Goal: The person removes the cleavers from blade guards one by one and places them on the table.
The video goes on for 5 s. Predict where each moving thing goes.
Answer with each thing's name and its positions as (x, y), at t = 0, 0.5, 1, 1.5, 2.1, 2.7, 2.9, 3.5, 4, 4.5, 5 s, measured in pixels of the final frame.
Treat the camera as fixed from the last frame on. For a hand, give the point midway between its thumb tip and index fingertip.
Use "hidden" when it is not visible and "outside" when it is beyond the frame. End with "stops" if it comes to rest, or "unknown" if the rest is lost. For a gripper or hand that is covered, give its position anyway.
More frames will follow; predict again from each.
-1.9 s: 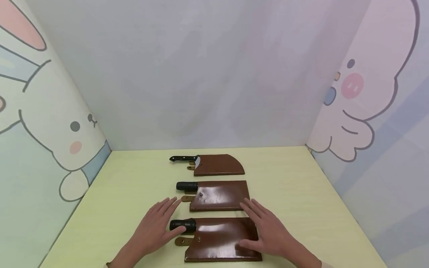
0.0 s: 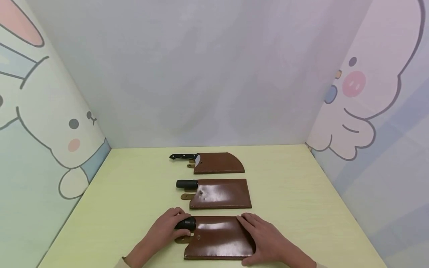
black cleaver with rounded handle: (188, 223) (187, 220) (185, 220) (184, 220) (184, 222) (186, 226) (185, 227) (183, 230) (181, 229) (179, 230) (178, 233)
large brown leather blade guard: (223, 238) (222, 235) (220, 235) (220, 235) (222, 235) (226, 236) (226, 237) (227, 237) (228, 235) (231, 234) (234, 235)
left hand: (190, 229) (186, 227) (184, 228) (184, 227) (179, 228) (174, 227) (171, 228) (169, 229) (164, 228) (161, 227) (157, 230)
right hand: (239, 242) (240, 238) (239, 237) (239, 238) (242, 237) (246, 239) (247, 239) (248, 238) (249, 236) (252, 236) (255, 238)

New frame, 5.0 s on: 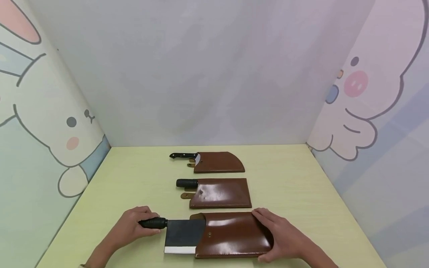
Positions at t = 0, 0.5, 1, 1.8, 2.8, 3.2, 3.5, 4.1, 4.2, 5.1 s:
black cleaver with rounded handle: (178, 232) (175, 233) (173, 233) (167, 234) (159, 236) stops
large brown leather blade guard: (235, 235) (238, 234) (243, 234) (254, 236) (271, 236) stops
left hand: (157, 230) (155, 230) (150, 231) (140, 231) (131, 234) (131, 235) (132, 234) (133, 236) (133, 236) (137, 220)
right hand: (255, 238) (259, 237) (263, 237) (274, 238) (293, 241) (292, 240) (291, 240) (291, 241) (290, 241) (286, 221)

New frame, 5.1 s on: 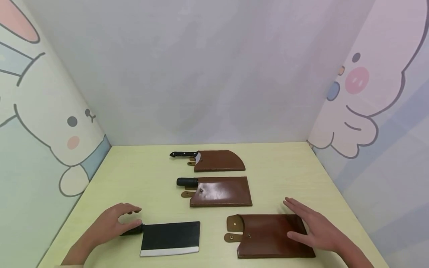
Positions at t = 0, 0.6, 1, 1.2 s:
left hand: (138, 219) (161, 194) (173, 183) (178, 180)
right hand: (287, 220) (270, 199) (254, 189) (246, 188)

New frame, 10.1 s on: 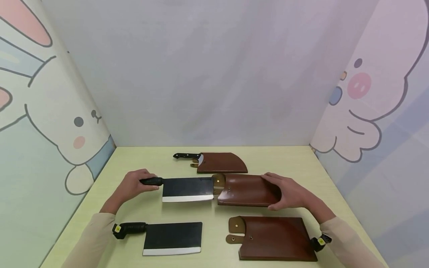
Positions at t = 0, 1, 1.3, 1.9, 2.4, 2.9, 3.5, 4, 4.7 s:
black cleaver with straight handle: (179, 188) (170, 193) stops
medium brown leather blade guard: (248, 191) (262, 194) (263, 196) (261, 195) (261, 195) (262, 194) (257, 196) stops
left hand: (156, 187) (145, 192) (146, 192) (146, 192) (146, 195) (147, 195) (147, 183) (164, 171) (182, 158)
right hand: (266, 194) (278, 196) (277, 197) (276, 197) (277, 199) (277, 199) (274, 193) (262, 181) (240, 164)

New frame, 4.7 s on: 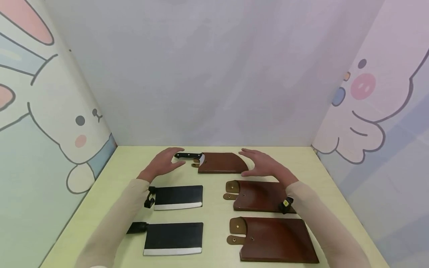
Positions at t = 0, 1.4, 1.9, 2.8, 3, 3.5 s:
right hand: (241, 165) (226, 164) (226, 165) (227, 160) (229, 158) (230, 157)

